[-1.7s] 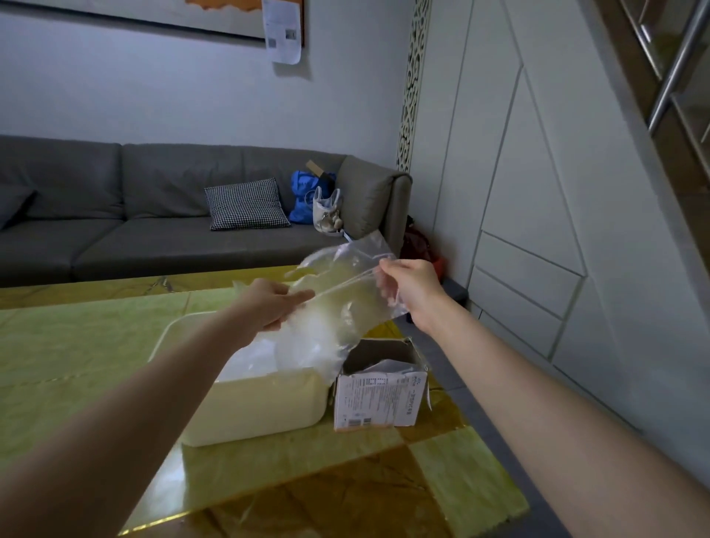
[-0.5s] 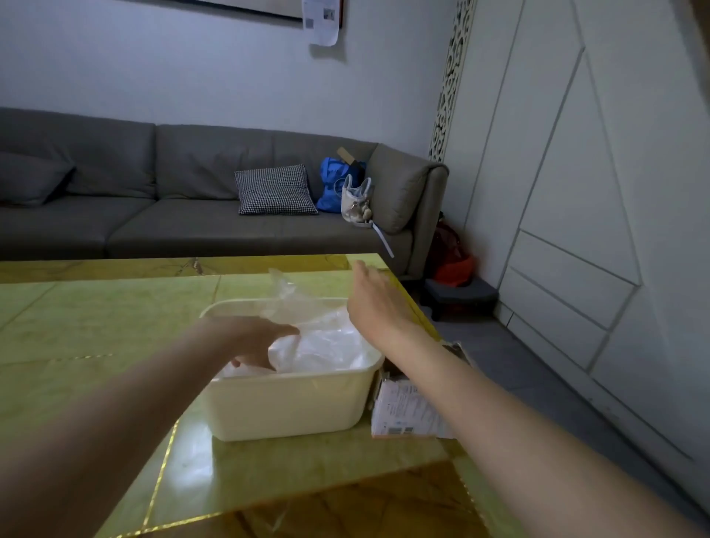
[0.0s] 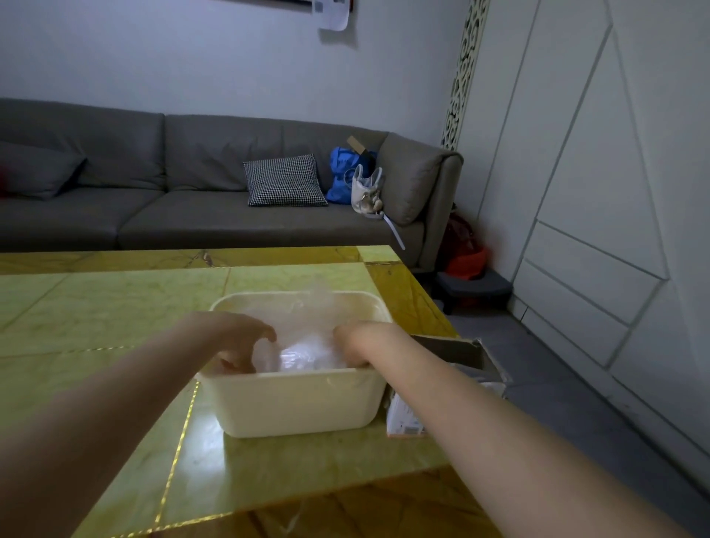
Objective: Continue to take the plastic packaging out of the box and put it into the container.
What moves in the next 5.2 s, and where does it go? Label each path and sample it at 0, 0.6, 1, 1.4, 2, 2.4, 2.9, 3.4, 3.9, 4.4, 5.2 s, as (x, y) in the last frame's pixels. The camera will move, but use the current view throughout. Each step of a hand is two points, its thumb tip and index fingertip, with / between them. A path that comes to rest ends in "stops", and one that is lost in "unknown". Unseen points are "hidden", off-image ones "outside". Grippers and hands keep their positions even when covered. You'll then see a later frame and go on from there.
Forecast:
clear plastic glove: hidden hidden hidden hidden hidden (454, 361) (456, 359) (440, 292) (379, 327) (337, 275) (316, 336)
left hand: (254, 374)/(273, 341) (289, 313)/(302, 307) (298, 348)/(276, 336) (265, 357)/(272, 309) (414, 361)/(425, 353) (414, 331)/(417, 307) (414, 363)/(421, 336) (410, 282)/(412, 279) (366, 300)/(361, 305) (225, 231)/(219, 247) (286, 365)/(307, 310)
right hand: (350, 358)/(342, 347) (345, 361)/(334, 317) (348, 362)/(333, 325) (353, 347)/(339, 308) (447, 357)/(447, 357) (441, 274)/(431, 291) (456, 322)/(450, 323) (442, 207)/(446, 206) (409, 274)/(415, 290) (424, 255)/(414, 276) (334, 351)/(327, 317)

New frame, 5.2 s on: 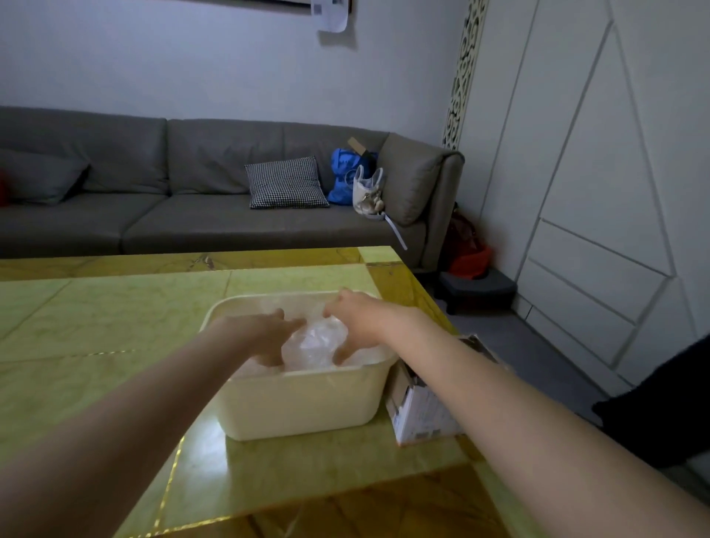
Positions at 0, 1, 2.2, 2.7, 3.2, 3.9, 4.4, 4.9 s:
clear plastic glove: (313, 338) (285, 354) (285, 354) (285, 354) hidden hidden hidden hidden
clear plastic glove: hidden (456, 375) (445, 364) (413, 329) (393, 311) (364, 309) (363, 269) (326, 268)
left hand: (285, 368)/(306, 313) (429, 362)/(430, 352) (428, 373)/(414, 362) (388, 298)/(392, 305) (368, 276)/(367, 282) (339, 266)/(334, 285) (382, 273)/(354, 221) (306, 296)/(299, 291)
right hand: (333, 353)/(326, 319) (435, 360)/(440, 357) (408, 334)/(406, 336) (403, 351)/(409, 334) (368, 297)/(376, 294) (394, 261)/(394, 267) (361, 235)/(351, 238) (366, 224)/(353, 226)

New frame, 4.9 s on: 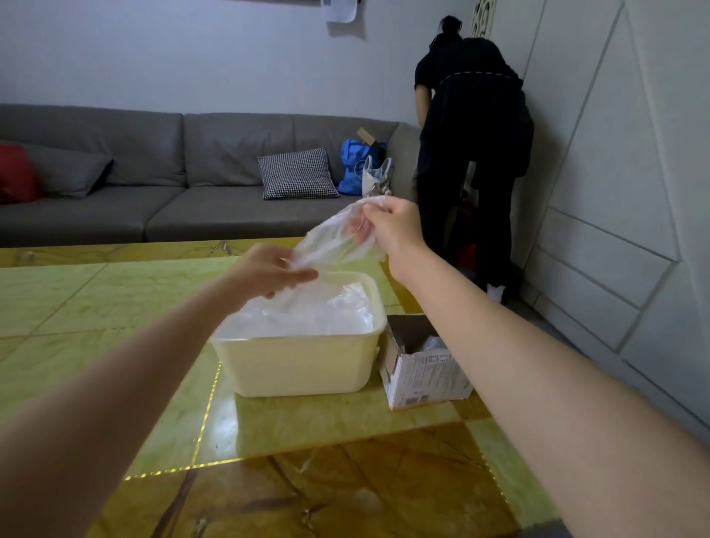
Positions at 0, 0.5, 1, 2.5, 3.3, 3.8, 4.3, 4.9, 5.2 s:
clear plastic glove: (333, 246) (316, 305) (306, 310) (294, 305) hidden hidden hidden hidden hidden
clear plastic glove: hidden hidden hidden (437, 326) (395, 266) (388, 263) (378, 268) (307, 263) (313, 302)
left hand: (316, 271)/(310, 268) (297, 323)/(308, 286) (285, 326)/(290, 303) (426, 323)/(417, 304) (358, 249)/(367, 252) (335, 265)/(340, 258) (349, 232)/(339, 226) (259, 288)/(254, 269) (297, 291)/(305, 268)
right hand: (369, 208)/(357, 210) (356, 291)/(350, 266) (352, 322)/(342, 311) (429, 302)/(425, 299) (394, 285)/(405, 265) (428, 248)/(432, 245) (359, 234)/(362, 237) (377, 233)/(367, 222) (373, 279)/(360, 255)

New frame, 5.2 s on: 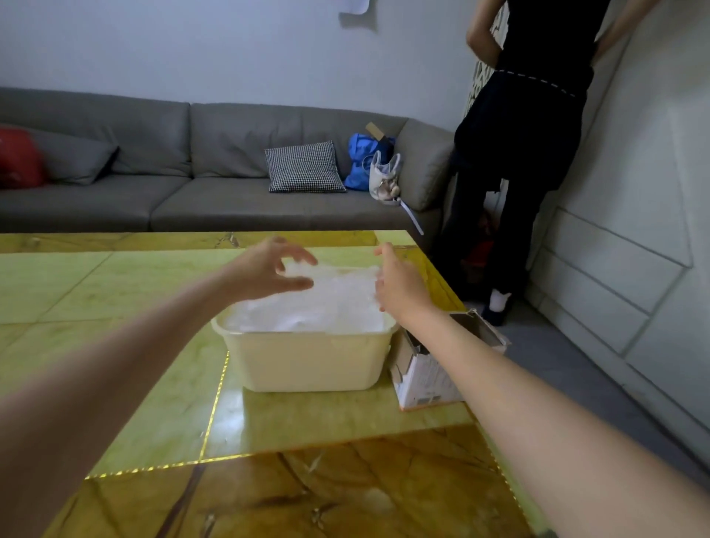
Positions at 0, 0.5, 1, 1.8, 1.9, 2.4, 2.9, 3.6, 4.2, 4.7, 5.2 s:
clear plastic glove: (327, 297) (317, 304) (296, 296) (296, 296) (296, 296) (296, 296) hidden hidden hidden hidden hidden
clear plastic glove: hidden hidden hidden (447, 335) (445, 335) (439, 309) (417, 264) (416, 267) (334, 286) (320, 301) (329, 305)
left hand: (311, 286)/(319, 262) (281, 331)/(311, 321) (383, 282)/(390, 282) (434, 322)/(432, 278) (428, 331)/(433, 299) (412, 276)/(409, 280) (379, 231)/(377, 232) (367, 264)/(355, 268) (342, 296)/(343, 243) (296, 330)/(323, 296) (295, 275)/(314, 265)
right hand: (387, 276)/(374, 251) (360, 321)/(345, 308) (420, 303)/(426, 307) (432, 265)/(439, 288) (425, 306)/(446, 314) (436, 303)/(437, 301) (432, 257)/(428, 266) (433, 223)/(427, 229) (380, 272)/(381, 252) (355, 322)/(344, 308) (369, 281)/(367, 270)

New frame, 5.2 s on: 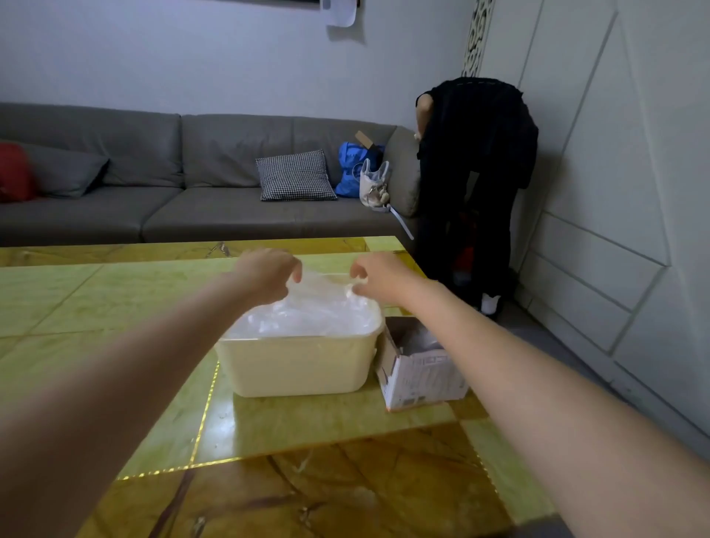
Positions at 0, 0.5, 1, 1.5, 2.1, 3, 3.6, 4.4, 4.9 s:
clear plastic glove: (419, 339) (433, 317) (401, 281) (365, 265) (313, 300) (278, 295) (278, 295) hidden hidden
clear plastic glove: hidden hidden (443, 338) (443, 338) (443, 338) (443, 338) (417, 316) (364, 272) (298, 297)
left hand: (282, 282)/(301, 271) (419, 306)/(420, 282) (388, 242)/(385, 242) (359, 246)/(343, 247) (306, 323)/(317, 269) (378, 290)/(382, 285) (405, 318)/(390, 292) (321, 248)/(318, 249) (245, 273)/(231, 249)
right hand: (353, 286)/(352, 275) (414, 279)/(413, 282) (407, 266)/(417, 275) (400, 227)/(406, 210) (352, 287)/(339, 267) (418, 312)/(415, 310) (398, 277)/(404, 286) (376, 273)/(386, 280) (367, 283)/(349, 277)

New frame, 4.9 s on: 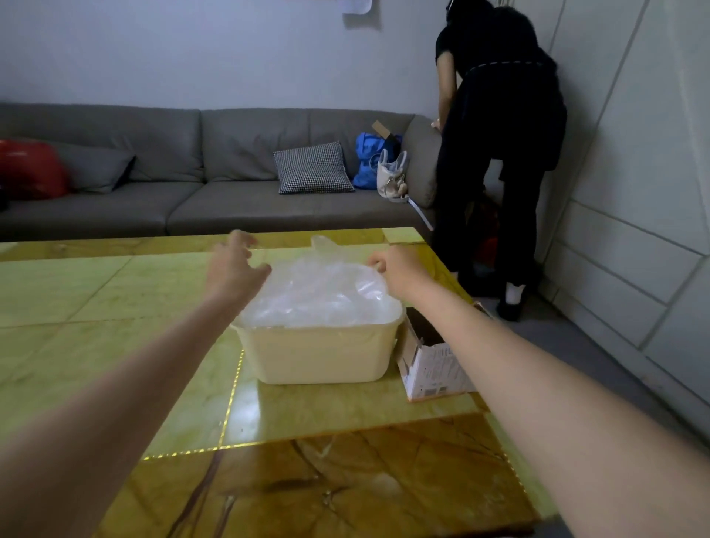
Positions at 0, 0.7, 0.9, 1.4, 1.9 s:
small cardboard box with white label: (438, 357) (438, 357) (438, 357) (442, 358) (427, 335)
left hand: (267, 263)/(253, 240) (335, 268)/(343, 259) (420, 305)/(424, 296) (419, 318)/(421, 310) (398, 318)/(388, 304)
right hand: (388, 273)/(369, 268) (374, 267)/(361, 277) (439, 282)/(437, 288) (446, 360)/(447, 359) (421, 287)/(416, 299)

